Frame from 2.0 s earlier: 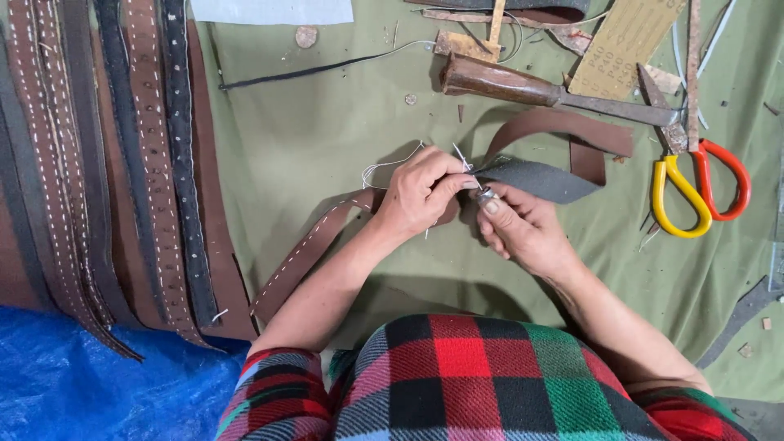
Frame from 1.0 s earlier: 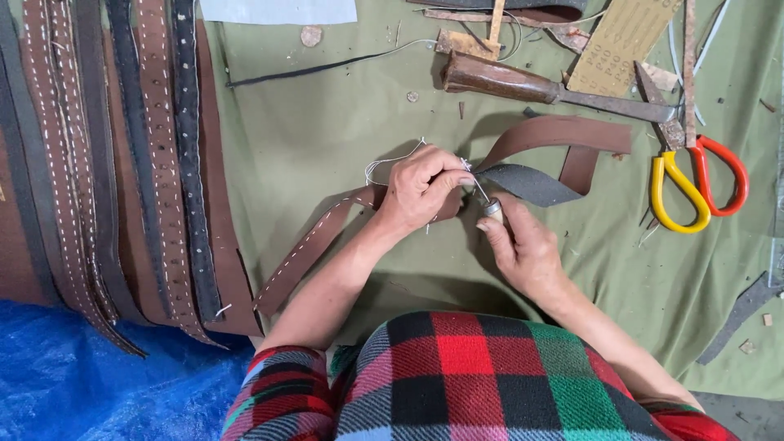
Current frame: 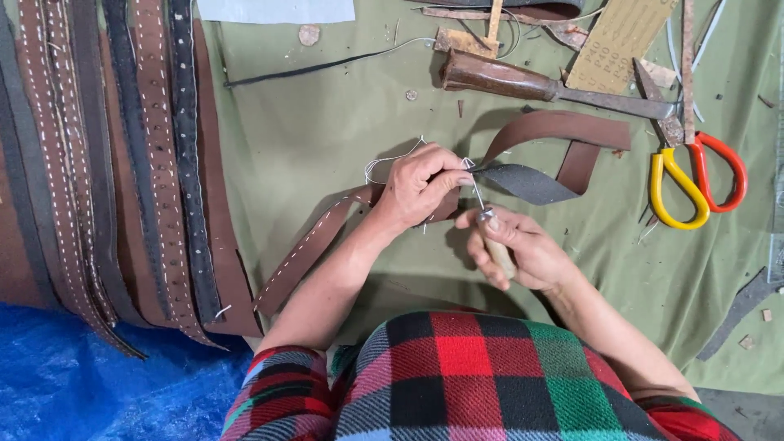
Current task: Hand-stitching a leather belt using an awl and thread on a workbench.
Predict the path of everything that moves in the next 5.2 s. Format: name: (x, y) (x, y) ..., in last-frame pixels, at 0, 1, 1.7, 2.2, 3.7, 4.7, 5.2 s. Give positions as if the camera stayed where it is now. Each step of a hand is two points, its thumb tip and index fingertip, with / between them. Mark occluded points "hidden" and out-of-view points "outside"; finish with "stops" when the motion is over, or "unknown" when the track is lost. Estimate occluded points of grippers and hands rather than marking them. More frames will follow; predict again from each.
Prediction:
white stitching thread: (392, 158) (375, 162) stops
left hand: (468, 174)/(466, 174) (467, 171)/(462, 158) (465, 169)/(468, 162) (460, 165)/(459, 168) (462, 168)/(461, 170) (463, 165)/(461, 169) (457, 161)/(461, 151)
right hand: (486, 220)/(461, 224) (481, 227)/(473, 216) stops

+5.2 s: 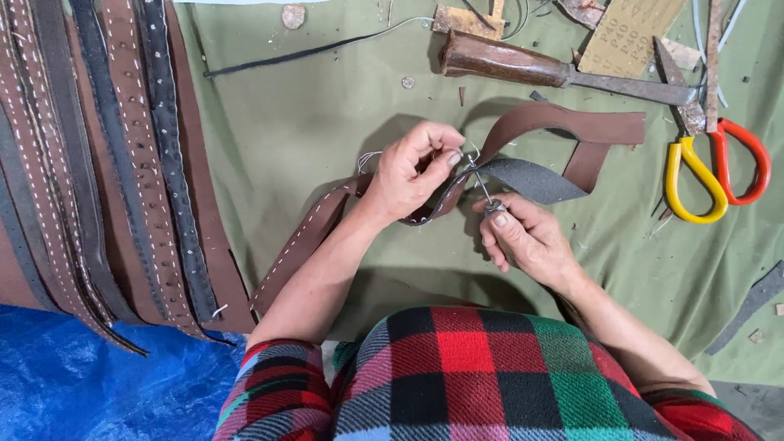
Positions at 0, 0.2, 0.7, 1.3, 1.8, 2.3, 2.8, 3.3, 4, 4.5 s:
stitching awl with wooden handle: (494, 207) (494, 205) (495, 200) (509, 207) (503, 208) (504, 205) (511, 221) (506, 220) (510, 208) (551, 222)
white stitching thread: (369, 154) (368, 155) (378, 153) (388, 152) (387, 152) (388, 151) (388, 150) (388, 151) (388, 147) (401, 147)
left hand: (456, 155)/(460, 144) (456, 159)/(466, 155) (473, 162)/(470, 161) (473, 162)/(472, 165) (471, 171)/(489, 164) (471, 167)/(488, 159) (474, 170)/(489, 163) (473, 168)/(491, 162) (472, 164)/(487, 152) (468, 165)/(470, 126)
right hand: (499, 215)/(477, 213) (498, 212)/(476, 210) (502, 201)/(479, 205) (509, 214)/(494, 218) (503, 209)/(483, 216) (489, 224)/(498, 196) (510, 229)/(496, 225) (517, 222)/(492, 217) (504, 227)/(502, 197) (531, 237)/(543, 210)

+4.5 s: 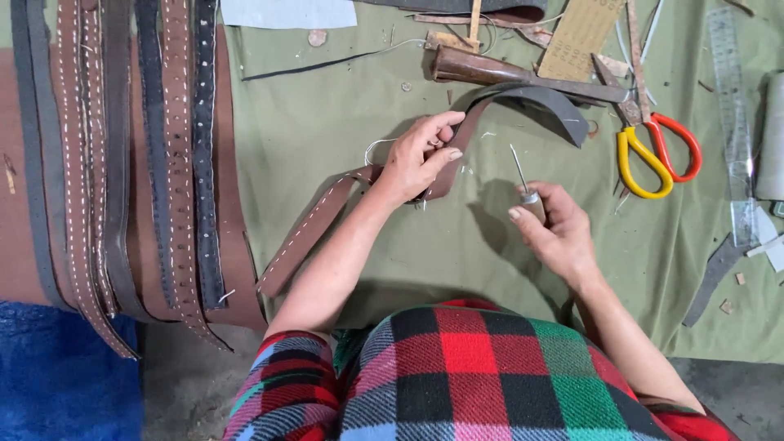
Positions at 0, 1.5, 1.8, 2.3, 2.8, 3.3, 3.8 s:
brown leather belt strip with partial white stitching: (442, 181) (439, 197) (439, 203) (458, 202) (456, 214) (435, 206) (426, 207)
stitching awl with wooden handle: (530, 198) (568, 180) (504, 161) (508, 152) (494, 178) (558, 141) (522, 164)
left hand: (458, 152)/(459, 117) (440, 180)/(452, 158) (443, 181)/(454, 167) (467, 227)/(449, 191) (439, 214)/(448, 206) (382, 255)/(375, 227) (243, 230)/(237, 203)
right hand: (515, 214)/(523, 189) (549, 188)/(563, 154) (486, 176)/(492, 139) (490, 165)/(501, 142) (476, 198)/(476, 178) (529, 159)/(546, 142) (500, 186)/(511, 165)

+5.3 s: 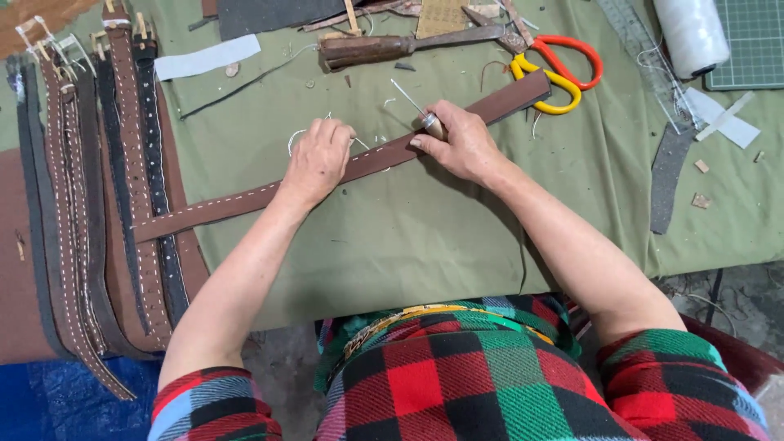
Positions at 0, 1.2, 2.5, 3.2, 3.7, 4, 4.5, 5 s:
brown leather belt strip with partial white stitching: (364, 164) (392, 134) (388, 123) (383, 123) (382, 124) (382, 123) (385, 120) (380, 125)
stitching awl with wooden handle: (430, 121) (425, 86) (437, 107) (437, 127) (437, 129) (437, 129) (437, 129) (417, 122)
white stitching thread: (300, 132) (297, 96) (301, 97) (301, 97) (301, 97) (301, 97) (301, 97) (307, 94)
left hand: (347, 141)/(349, 138) (383, 137)/(378, 129) (393, 137)/(397, 116) (397, 130)/(395, 111) (394, 132)/(396, 112) (394, 130)/(397, 111) (404, 122)/(399, 104) (392, 110)/(396, 100)
right hand: (416, 142)/(424, 117) (415, 102)/(426, 84) (433, 123)/(424, 95) (430, 137)/(426, 119) (431, 139)/(427, 122) (431, 140)/(428, 122) (428, 139)/(424, 121) (424, 121)/(411, 116)

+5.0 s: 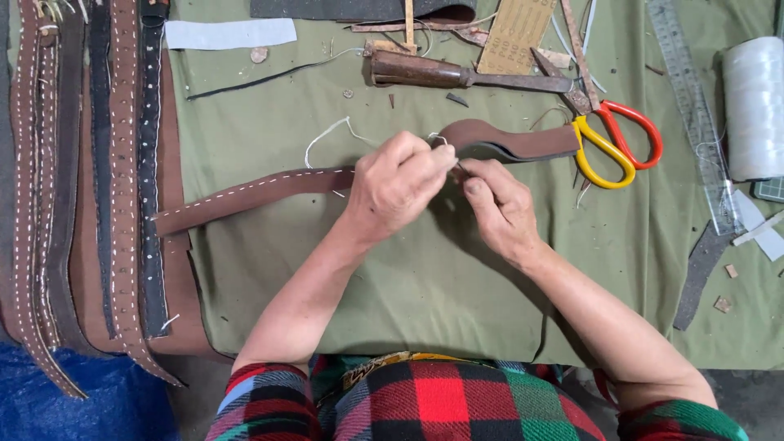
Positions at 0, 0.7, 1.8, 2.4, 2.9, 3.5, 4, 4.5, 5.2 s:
brown leather belt strip with partial white stitching: (423, 172) (435, 188) (415, 188) (445, 212) (427, 203) (424, 199) (424, 195) (424, 207) (425, 217)
stitching awl with wooden handle: (463, 175) hidden hidden (513, 203) hidden hidden (478, 197) (478, 198) (464, 202)
white stitching thread: (347, 119) (371, 138) (381, 144) (388, 161) (384, 160) (389, 155) (386, 154) (345, 159) (336, 158)
left hand: (441, 161)/(451, 153) (467, 185)/(473, 188) (477, 193)/(488, 197) (479, 208)/(456, 207) (496, 210)/(494, 201) (488, 207)/(495, 205) (465, 186)/(467, 181) (443, 170)/(453, 153) (426, 167)/(433, 160)
right hand: (472, 178)/(456, 166) (484, 150)/(473, 197) (503, 170)/(478, 206) (549, 162)/(510, 205) (526, 174)/(490, 203) (508, 174)/(474, 207) (481, 196)/(477, 155) (481, 197)/(466, 195) (465, 207)/(455, 222)

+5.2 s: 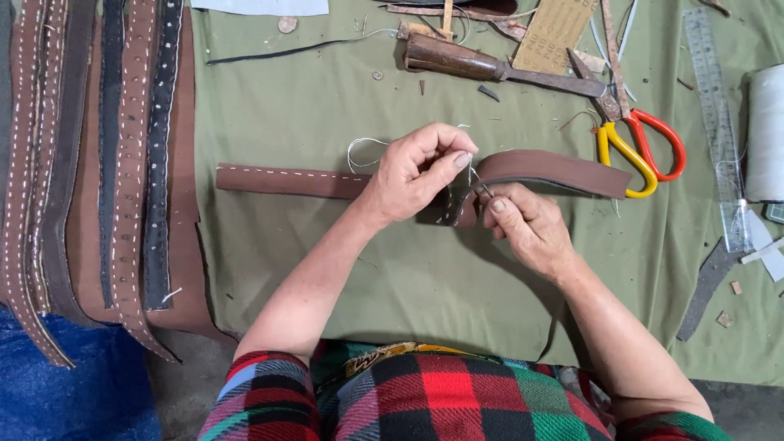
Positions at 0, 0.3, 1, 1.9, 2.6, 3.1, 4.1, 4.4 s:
stitching awl with wooden handle: (492, 197) (483, 201) (483, 201) (504, 186) (485, 190) (489, 194) (504, 180) (491, 187)
white stitching thread: (370, 140) (368, 139) (365, 140) (367, 140) (366, 143) (367, 143) (388, 144) (382, 144)
left hand: (463, 157)/(470, 151) (468, 158)/(474, 151) (466, 157)/(471, 148) (465, 160)/(468, 156) (463, 167)/(468, 168) (462, 154)/(465, 155) (470, 170)/(471, 184) (457, 145)/(457, 141)
right hand: (494, 202)/(480, 216) (488, 206)/(478, 223) (489, 202)/(478, 221) (508, 188)/(487, 203) (488, 196)/(483, 198) (493, 200)/(484, 203) (506, 180)/(490, 195) (492, 191)/(485, 193)

